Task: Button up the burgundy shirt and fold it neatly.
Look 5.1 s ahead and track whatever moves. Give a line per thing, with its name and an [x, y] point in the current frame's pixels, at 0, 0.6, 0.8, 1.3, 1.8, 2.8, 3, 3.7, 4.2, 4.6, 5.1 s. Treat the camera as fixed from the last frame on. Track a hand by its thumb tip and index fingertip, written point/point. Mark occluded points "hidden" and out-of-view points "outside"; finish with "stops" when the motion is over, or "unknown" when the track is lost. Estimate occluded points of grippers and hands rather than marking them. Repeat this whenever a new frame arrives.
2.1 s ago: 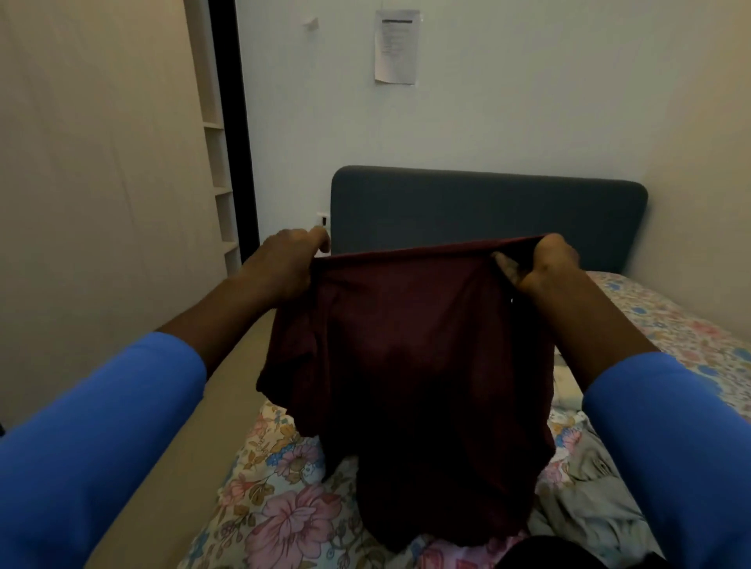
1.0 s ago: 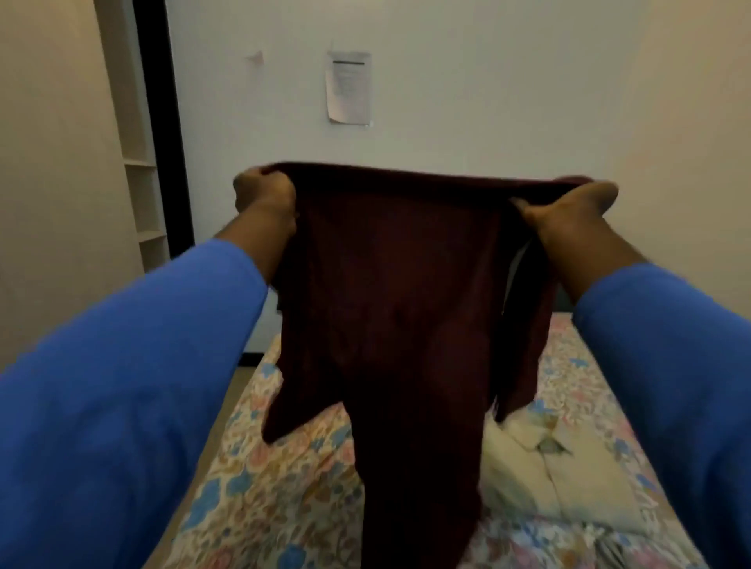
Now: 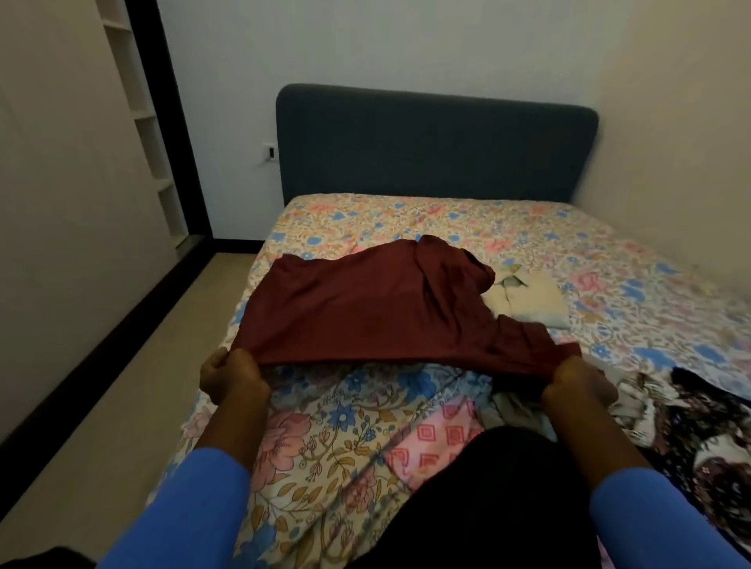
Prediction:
burgundy button-up shirt: [381, 311] [378, 294] [388, 292] [374, 288] [384, 293] [418, 288] [434, 291] [385, 293] [398, 302] [378, 287] [378, 297]
left hand: [230, 357]/[230, 351] [235, 309]/[221, 306] [250, 280]/[240, 278] [335, 345]/[335, 331] [329, 374]/[344, 343] [470, 257]/[458, 229] [475, 268]/[478, 255] [360, 264]/[360, 279] [434, 254]/[425, 267] [442, 301]/[436, 287] [307, 300]/[286, 293]
right hand: [582, 365]/[583, 380] [581, 266]/[575, 259] [508, 216]/[505, 207] [487, 320]/[493, 330] [514, 304]/[506, 311] [427, 311]/[451, 292] [423, 314]/[449, 294] [470, 289]/[469, 297] [482, 311]/[481, 309] [460, 292]/[465, 278] [427, 311]/[454, 290]

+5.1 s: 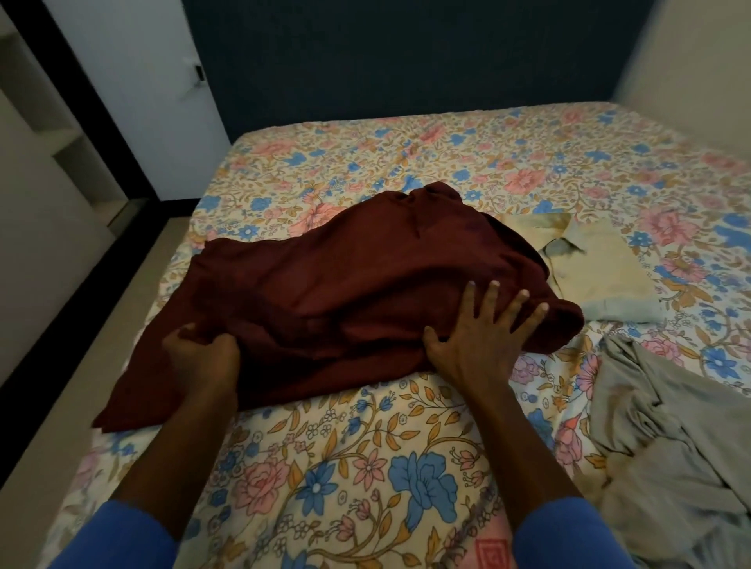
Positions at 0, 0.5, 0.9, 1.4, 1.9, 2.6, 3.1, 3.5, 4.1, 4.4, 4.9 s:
left hand: [224, 333]/[188, 323] [281, 350]/[263, 304] [248, 325]/[243, 325] [239, 311]/[212, 295] [253, 353]/[243, 342] [251, 326]/[240, 330] [226, 310]/[228, 291] [222, 394]/[236, 358] [251, 272]/[244, 284] [236, 318]/[216, 318] [163, 282]/[150, 302]
right hand: [429, 322]/[471, 280] [378, 295]/[388, 258] [371, 289]/[391, 246] [374, 279]/[388, 251] [408, 224]/[416, 217] [368, 289]/[387, 257] [363, 294]/[384, 255] [353, 308]/[369, 258] [355, 340]/[374, 286] [369, 303]/[388, 267] [378, 302]/[401, 266]

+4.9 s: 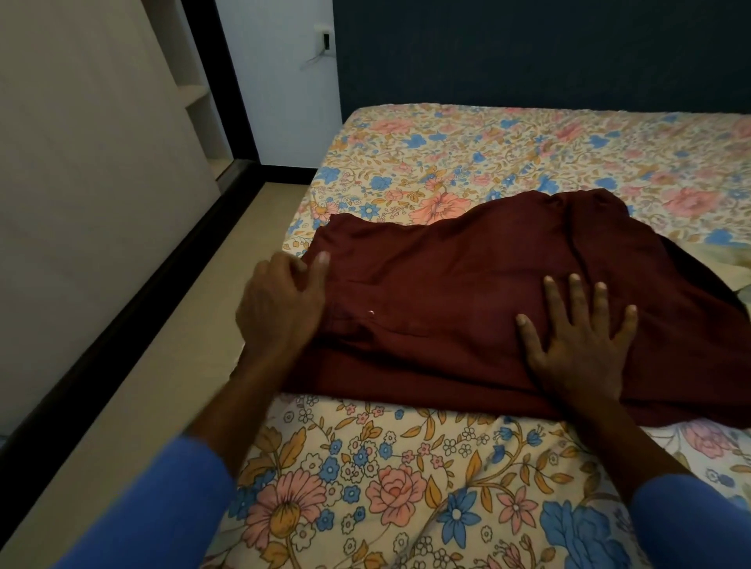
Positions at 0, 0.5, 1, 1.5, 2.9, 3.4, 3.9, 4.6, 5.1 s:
burgundy button-up shirt: [499, 311] [499, 312] [488, 318] [457, 328] [494, 325] [514, 323] [519, 335] [519, 331] [506, 333]
left hand: [320, 253]/[299, 270] [397, 329]/[376, 282] [374, 235]/[375, 219] [354, 213]/[357, 209] [323, 246]/[299, 244] [379, 236]/[372, 226] [541, 216]/[547, 210] [492, 253]/[485, 235] [509, 229]/[498, 227]
right hand: [527, 317]/[558, 280] [525, 319]/[556, 284] [564, 225]/[560, 204] [549, 212]/[539, 203] [464, 360]/[477, 305] [520, 323]/[543, 288] [592, 338]/[651, 313] [700, 313]/outside [532, 321]/[600, 293]

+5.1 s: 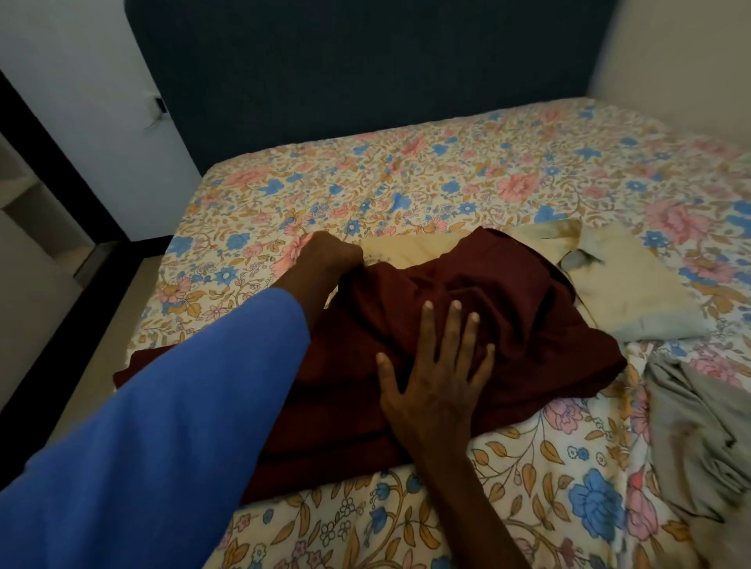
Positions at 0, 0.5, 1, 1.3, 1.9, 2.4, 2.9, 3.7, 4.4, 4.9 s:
burgundy button-up shirt: [375, 370] [372, 374] [361, 379] [355, 385] [336, 391] [367, 401] [373, 424] [380, 429] [368, 389] [345, 391]
left hand: [357, 262]/[347, 262] [293, 180]/[284, 150] [388, 293]/[388, 284] [403, 311]/[386, 284] [414, 350]/[394, 330] [476, 508]/[443, 442] [407, 438]/[433, 431] [423, 470]/[419, 470] [336, 352]/[336, 367] [309, 398]/[295, 357]
right hand: [388, 353]/[438, 307] [396, 349]/[451, 310] [552, 275]/[531, 282] [523, 255]/[541, 263] [506, 357]/[524, 345] [524, 373]/[531, 351] [502, 363]/[473, 368] [520, 355]/[512, 353] [500, 303]/[525, 284] [425, 336]/[439, 297]

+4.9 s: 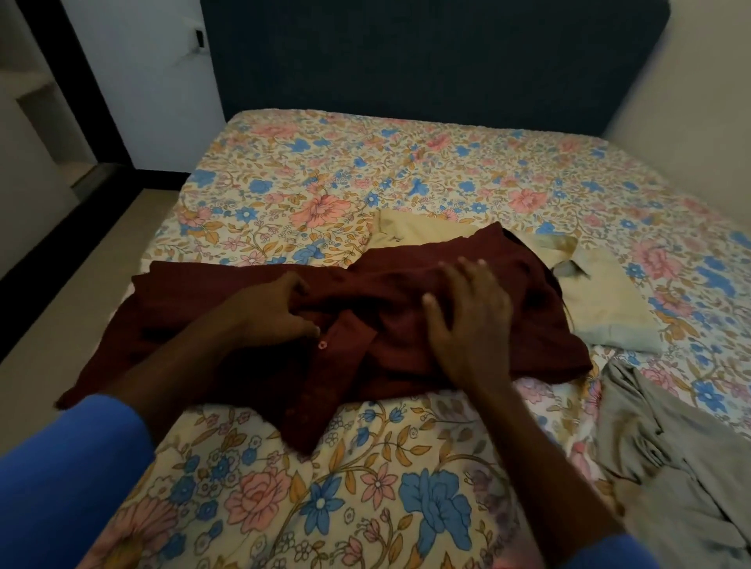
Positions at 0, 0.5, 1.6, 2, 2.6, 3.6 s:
burgundy button-up shirt: [352, 328] [369, 322] [355, 326] [385, 322] [451, 313] [437, 320]
left hand: [318, 329]/[308, 294] [228, 281]/[251, 255] [194, 314]/[129, 315] [203, 298]/[155, 307] [419, 277]/[390, 288] [308, 304]/[303, 315]
right hand: [432, 297]/[450, 267] [388, 338]/[409, 292] [499, 276]/[536, 270] [334, 333]/[355, 295] [445, 284]/[401, 295] [327, 340]/[349, 305]

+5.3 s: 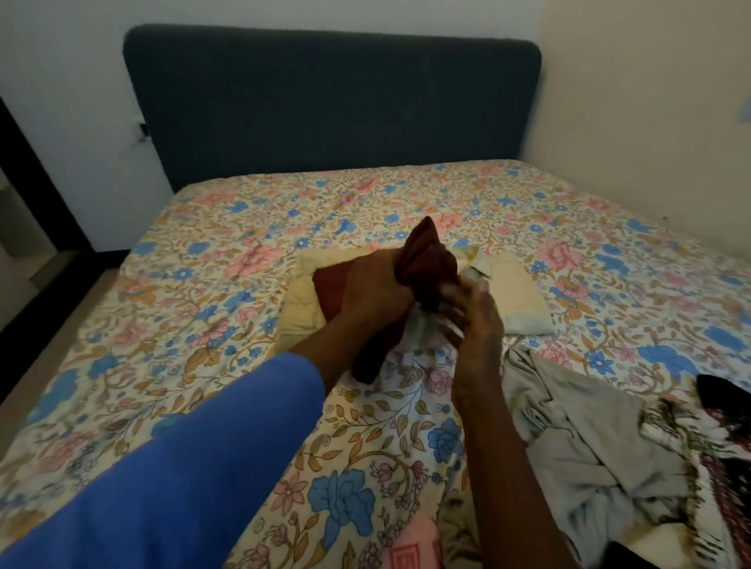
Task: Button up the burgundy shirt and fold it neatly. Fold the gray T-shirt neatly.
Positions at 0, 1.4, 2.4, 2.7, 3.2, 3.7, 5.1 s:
burgundy button-up shirt: [393, 293] [245, 478] [250, 493] [248, 469] [252, 472] [276, 432] [471, 288]
gray T-shirt: [587, 458] [587, 458] [587, 458] [587, 458] [587, 458] [587, 458] [538, 464]
left hand: [403, 279]/[404, 262] [154, 399]/[145, 414] [154, 437]/[153, 419] [152, 427]/[166, 407] [165, 454]/[145, 459] [224, 404]/[215, 381] [384, 447]/[373, 419]
right hand: [481, 283]/[463, 276] [311, 385]/[345, 396] [313, 421]/[326, 407] [329, 394]/[314, 371] [319, 407]/[362, 427] [317, 414]/[348, 387] [524, 433]/[527, 429]

